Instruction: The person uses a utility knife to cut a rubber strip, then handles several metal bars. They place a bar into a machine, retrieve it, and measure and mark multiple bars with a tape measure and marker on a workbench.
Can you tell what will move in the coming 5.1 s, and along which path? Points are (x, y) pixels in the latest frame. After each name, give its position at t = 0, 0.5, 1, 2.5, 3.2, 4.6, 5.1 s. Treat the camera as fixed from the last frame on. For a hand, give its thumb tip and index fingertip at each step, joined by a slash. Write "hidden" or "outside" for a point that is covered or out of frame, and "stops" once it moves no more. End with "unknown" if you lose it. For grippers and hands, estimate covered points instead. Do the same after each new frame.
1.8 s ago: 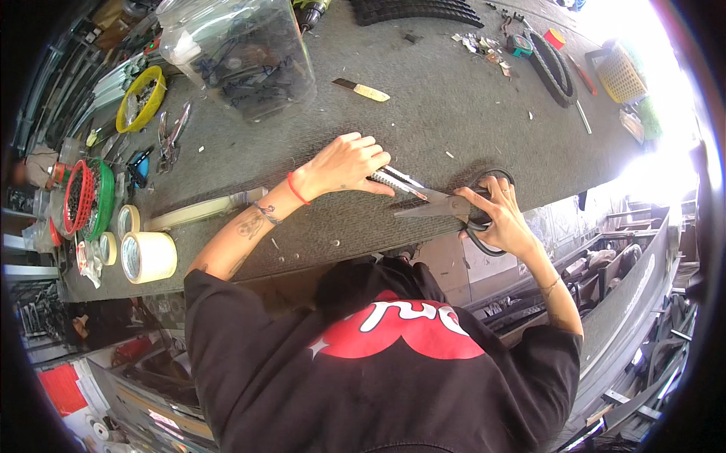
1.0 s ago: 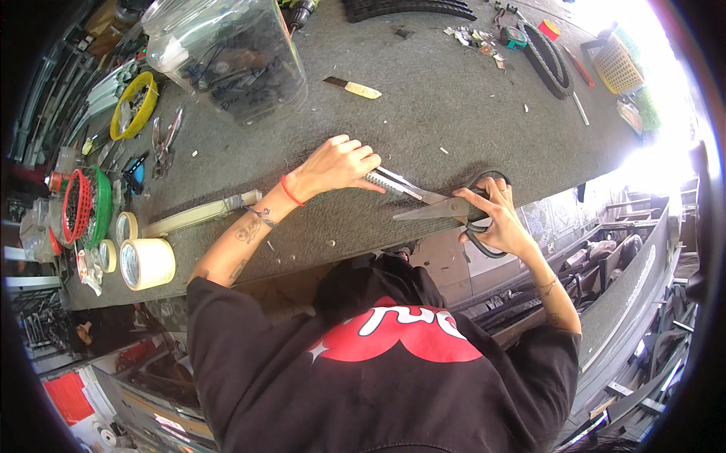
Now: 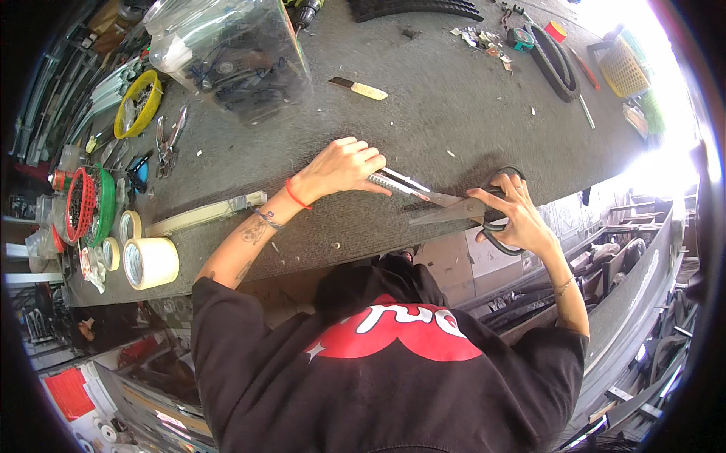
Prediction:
silver utility knife: (386, 178) (382, 178) (387, 179) (388, 174) (394, 168) (235, 344) (225, 430)
large black-handled scissors: (473, 208) (471, 211) (483, 212) (500, 214) (484, 204) hidden hidden
left hand: (387, 192)/(372, 166) (381, 191)/(369, 167) (387, 193)/(370, 166) (388, 186)/(371, 163) (394, 180)/(377, 159) (239, 353)/(253, 340) (217, 430)/(222, 426)
right hand: (482, 238)/(473, 192) (477, 249)/(470, 199) (488, 241)/(482, 196) (506, 250)/(508, 189) (483, 255)/(492, 187) (315, 74)/(298, 53) (164, 357)/(155, 353)

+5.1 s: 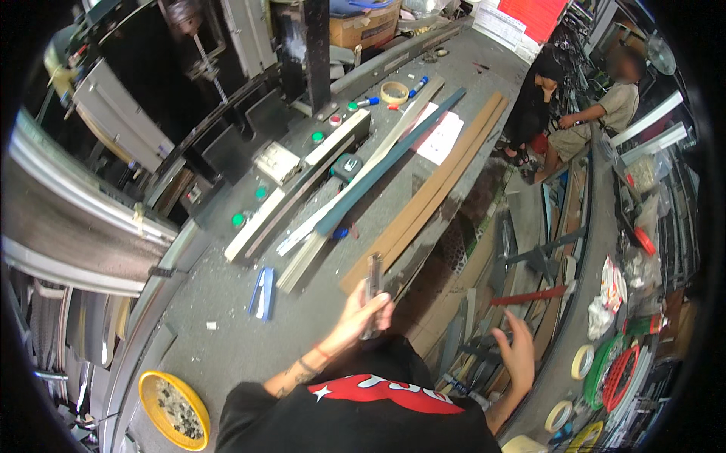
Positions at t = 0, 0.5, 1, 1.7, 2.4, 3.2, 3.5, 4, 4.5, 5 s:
silver utility knife: (372, 294) (380, 247) (457, 142) (467, 92) (474, 76) (477, 75) (475, 75) (478, 74) (477, 76) (472, 69)
dark snap-off knife blade: hidden (476, 63) (476, 63) (476, 63) (471, 63) (481, 55) (481, 58) (483, 56) (488, 57) (495, 68)
left hand: (384, 293)/(380, 289) (380, 241)/(382, 244) (458, 139)/(454, 137) (470, 88)/(468, 91) (475, 72)/(475, 75) (480, 68)/(481, 74) (477, 67)/(475, 73) (479, 67)/(478, 72) (468, 70)/(471, 71) (464, 65)/(469, 68)
right hand: (497, 332)/(509, 312) (495, 149)/(494, 142) (487, 87)/(483, 87) (480, 68)/(477, 71) (473, 75)/(471, 73) (484, 69)/(478, 70) (483, 71)/(479, 74) (486, 72)/(481, 74) (488, 72)/(489, 73) (495, 80)/(495, 82)

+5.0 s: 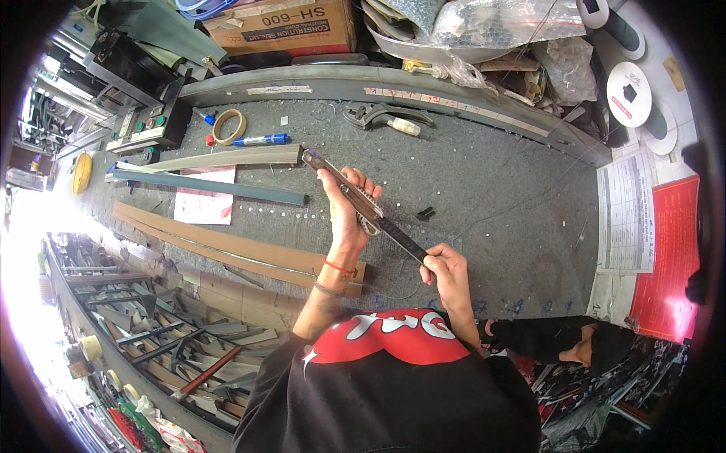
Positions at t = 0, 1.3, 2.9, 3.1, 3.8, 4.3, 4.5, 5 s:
silver utility knife: (345, 190) (423, 211) (381, 192) (384, 190) (392, 195) (393, 195) (400, 198) (415, 208)
small black knife end cap: (425, 213) hidden (423, 227) (417, 238) hidden hidden hidden hidden
left hand: (313, 170)/(352, 184) (391, 180)/(434, 202) (369, 176)/(385, 171) (380, 176)/(396, 170) (371, 186)/(407, 180) (359, 193)/(408, 186) (366, 207)/(413, 193) (391, 233)/(423, 207)
right hand: (426, 257)/(424, 259) (432, 261)/(435, 251) (414, 238)/(421, 219) (403, 249)/(421, 226) (412, 245)/(417, 226) (405, 249)/(407, 234) (407, 240)/(407, 230) (408, 231)/(401, 226)

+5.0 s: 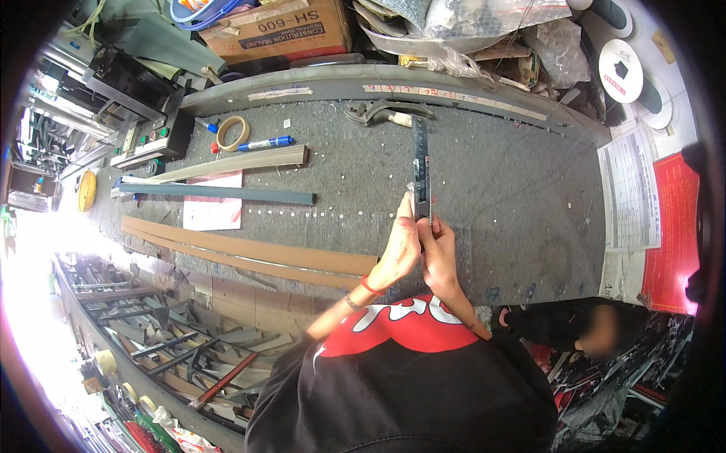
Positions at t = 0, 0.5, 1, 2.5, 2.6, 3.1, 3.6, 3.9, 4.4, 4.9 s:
silver utility knife: (422, 198) (426, 203) (418, 207) (408, 212) (404, 212) (408, 216) (399, 216) (402, 213) (423, 205) (430, 219)
left hand: (400, 223)/(429, 197) (426, 214)/(426, 207) (396, 188)/(423, 199) (386, 191)/(414, 211) (384, 194)/(412, 210) (389, 205)/(415, 216) (373, 196)/(406, 215) (380, 192)/(412, 211) (416, 233)/(417, 209) (424, 228)/(424, 236)
right hand: (417, 221)/(409, 217) (434, 205)/(413, 206) (420, 230)/(412, 209) (416, 249)/(413, 225) (419, 246)/(412, 226) (417, 250)/(408, 243) (413, 253)/(404, 240) (411, 254)/(404, 242) (433, 231)/(420, 228) (444, 222)/(425, 209)

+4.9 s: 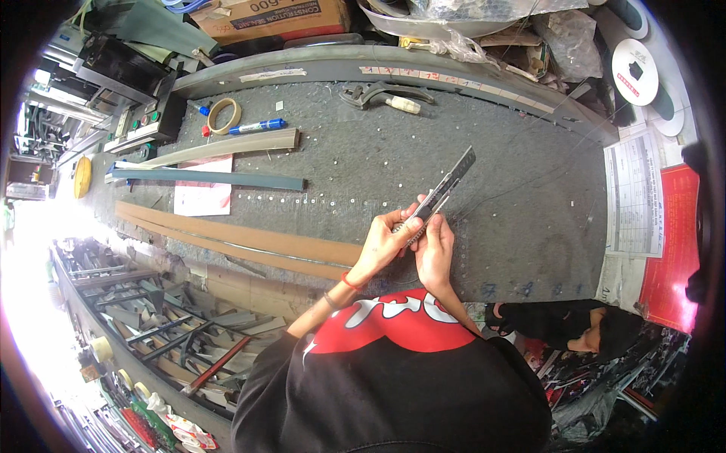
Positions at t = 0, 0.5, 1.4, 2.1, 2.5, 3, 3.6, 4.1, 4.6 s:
silver utility knife: (425, 210) (436, 202) (287, 257) (265, 277) (267, 286) (267, 283) (252, 278) (277, 280) (293, 278)
left hand: (419, 219)/(419, 227) (352, 226)/(352, 222) (251, 239)/(287, 212) (243, 283)/(254, 246) (242, 290)/(257, 251) (246, 286)/(256, 252) (235, 279)/(242, 252) (267, 289)/(271, 258) (284, 276)/(285, 254)
right hand: (440, 214)/(421, 198) (449, 196)/(432, 182) (285, 274)/(267, 247) (294, 304)/(277, 272) (293, 308)/(277, 283) (288, 292)/(277, 287) (279, 299)/(267, 267) (291, 289)/(288, 286) (292, 268)/(300, 289)

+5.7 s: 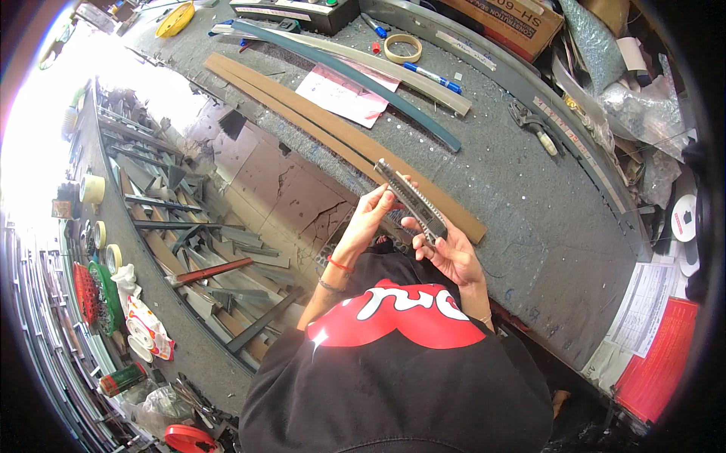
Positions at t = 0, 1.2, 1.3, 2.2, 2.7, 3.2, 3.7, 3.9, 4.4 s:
silver utility knife: (412, 203) (401, 200) (401, 199) (394, 204) (396, 204) (400, 201) (420, 202) (472, 193) (472, 179)
left hand: (392, 192)/(407, 178) (392, 203)/(414, 203) (394, 204)/(414, 204) (389, 208)/(408, 210) (394, 211)/(408, 212) (399, 208)/(415, 207) (384, 200)/(392, 186) (365, 201)/(373, 194) (373, 207)/(381, 202)
right hand: (443, 239)/(421, 204) (413, 238)/(399, 210) (410, 241)/(398, 212) (402, 244)/(394, 213) (407, 238)/(397, 214) (415, 225)/(400, 210) (423, 230)/(415, 207) (478, 227)/(466, 199) (479, 203)/(469, 176)

